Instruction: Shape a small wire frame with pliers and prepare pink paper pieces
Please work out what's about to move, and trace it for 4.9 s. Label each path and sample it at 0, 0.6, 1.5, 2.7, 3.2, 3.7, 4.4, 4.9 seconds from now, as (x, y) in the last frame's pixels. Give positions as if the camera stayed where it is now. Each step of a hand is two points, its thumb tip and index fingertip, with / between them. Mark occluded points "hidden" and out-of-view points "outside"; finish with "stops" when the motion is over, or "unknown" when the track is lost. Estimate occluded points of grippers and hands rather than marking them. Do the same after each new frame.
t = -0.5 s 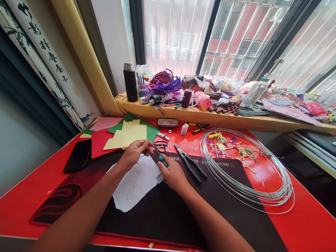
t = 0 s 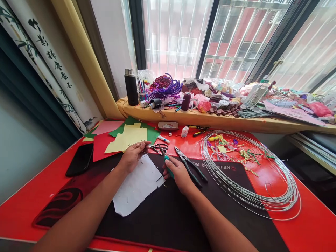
teal-handled pliers: (166, 159) (164, 159) (163, 160) (163, 160) (165, 160) (167, 158) (163, 163) (162, 169)
small wire frame: (143, 148) (143, 149) (149, 153) (151, 149) (151, 147) (144, 152) (149, 155) (160, 157)
left hand: (147, 142)/(150, 143) (146, 142)/(150, 144) (154, 146)/(155, 148) (152, 145)/(154, 148) (152, 145)/(154, 147) (145, 141)/(151, 144) (153, 147)/(156, 147) (159, 152)/(157, 153)
right hand: (164, 160)/(161, 156) (164, 161)/(160, 157) (162, 163)/(161, 156) (162, 163)/(161, 158) (163, 162)/(162, 157) (166, 158)/(163, 157) (161, 170)/(166, 156) (168, 158)/(166, 155)

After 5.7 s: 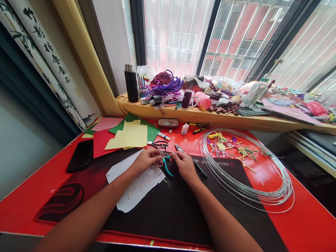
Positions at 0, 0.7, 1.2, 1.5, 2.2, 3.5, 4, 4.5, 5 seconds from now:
left hand: (165, 157)/(164, 156) (167, 159)/(164, 157) (166, 157)/(163, 156) (166, 157)/(164, 157) (165, 154)/(166, 152) (161, 149)/(160, 152) stops
right hand: (172, 153)/(170, 159) (173, 151)/(172, 160) (172, 152)/(170, 158) (173, 152)/(170, 158) (166, 158)/(165, 165) (163, 161)/(163, 167) (161, 165)/(160, 160) stops

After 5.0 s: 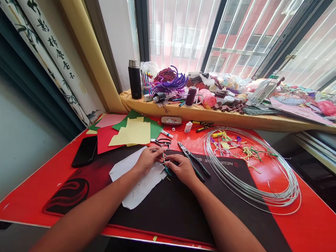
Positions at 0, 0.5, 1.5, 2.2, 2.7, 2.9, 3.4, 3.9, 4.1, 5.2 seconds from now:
right hand: (165, 162)/(163, 158) (165, 160)/(163, 158) (171, 153)/(167, 158) (170, 154)/(167, 160) stops

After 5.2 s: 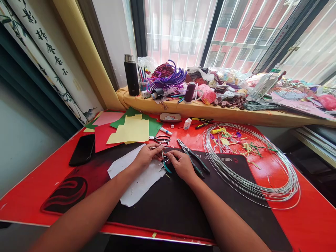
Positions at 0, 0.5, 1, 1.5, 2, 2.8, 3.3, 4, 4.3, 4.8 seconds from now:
small wire frame: (164, 157) (164, 157) (164, 158) (164, 158) (164, 158) (156, 149) (153, 149) (153, 148) (153, 148) (152, 145)
left hand: (166, 146)/(165, 150) (165, 146)/(165, 150) (166, 147)/(165, 150) (166, 147)/(165, 151) (165, 146)/(164, 150) (154, 137)/(153, 140) (151, 135)/(151, 137) (151, 136)/(152, 139) (150, 135)/(151, 139) (148, 133)/(150, 136)
right hand: (168, 153)/(165, 158) (167, 153)/(165, 158) (168, 153)/(164, 157) (167, 153)/(164, 157) (167, 153)/(164, 158) (171, 152)/(167, 154) (165, 163)/(167, 150) (167, 167)/(164, 154) (169, 166)/(165, 156) (171, 168)/(166, 160)

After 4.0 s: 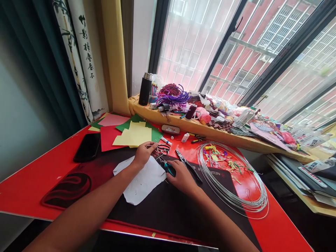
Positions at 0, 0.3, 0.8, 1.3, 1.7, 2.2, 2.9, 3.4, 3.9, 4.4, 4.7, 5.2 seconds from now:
teal-handled pliers: (166, 166) (169, 167) (169, 169) (168, 171) (168, 171) (168, 170) (177, 165) (174, 171) (175, 172) (172, 174) (174, 171) (172, 171)
left hand: (160, 143)/(158, 146) (159, 142)/(157, 146) (158, 141)/(156, 143) (157, 142)/(155, 144) (162, 146)/(159, 148) (157, 146)/(159, 143) (161, 148)/(160, 146) (159, 143)/(159, 148) (160, 145)/(159, 151) (162, 148)/(161, 154) (161, 147)/(163, 148) (163, 149)/(161, 149)
right hand: (168, 174)/(166, 162) (170, 172)/(167, 163) (172, 174)/(167, 166) (169, 177)/(166, 167) (168, 177)/(166, 166) (171, 177)/(167, 167) (176, 166)/(175, 160) (173, 175)/(169, 166) (175, 174)/(171, 167) (171, 176)/(168, 169) (172, 173)/(170, 166) (170, 174)/(168, 166)

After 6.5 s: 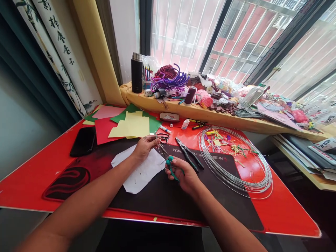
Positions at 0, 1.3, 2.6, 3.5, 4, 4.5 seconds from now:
teal-handled pliers: (169, 161) (162, 164) (165, 162) (168, 161) stops
right hand: (172, 160)/(169, 160) (164, 165)/(160, 160) (165, 163)/(162, 158) (166, 162)/(164, 157) (170, 160)/(168, 162) (174, 158)/(167, 158)

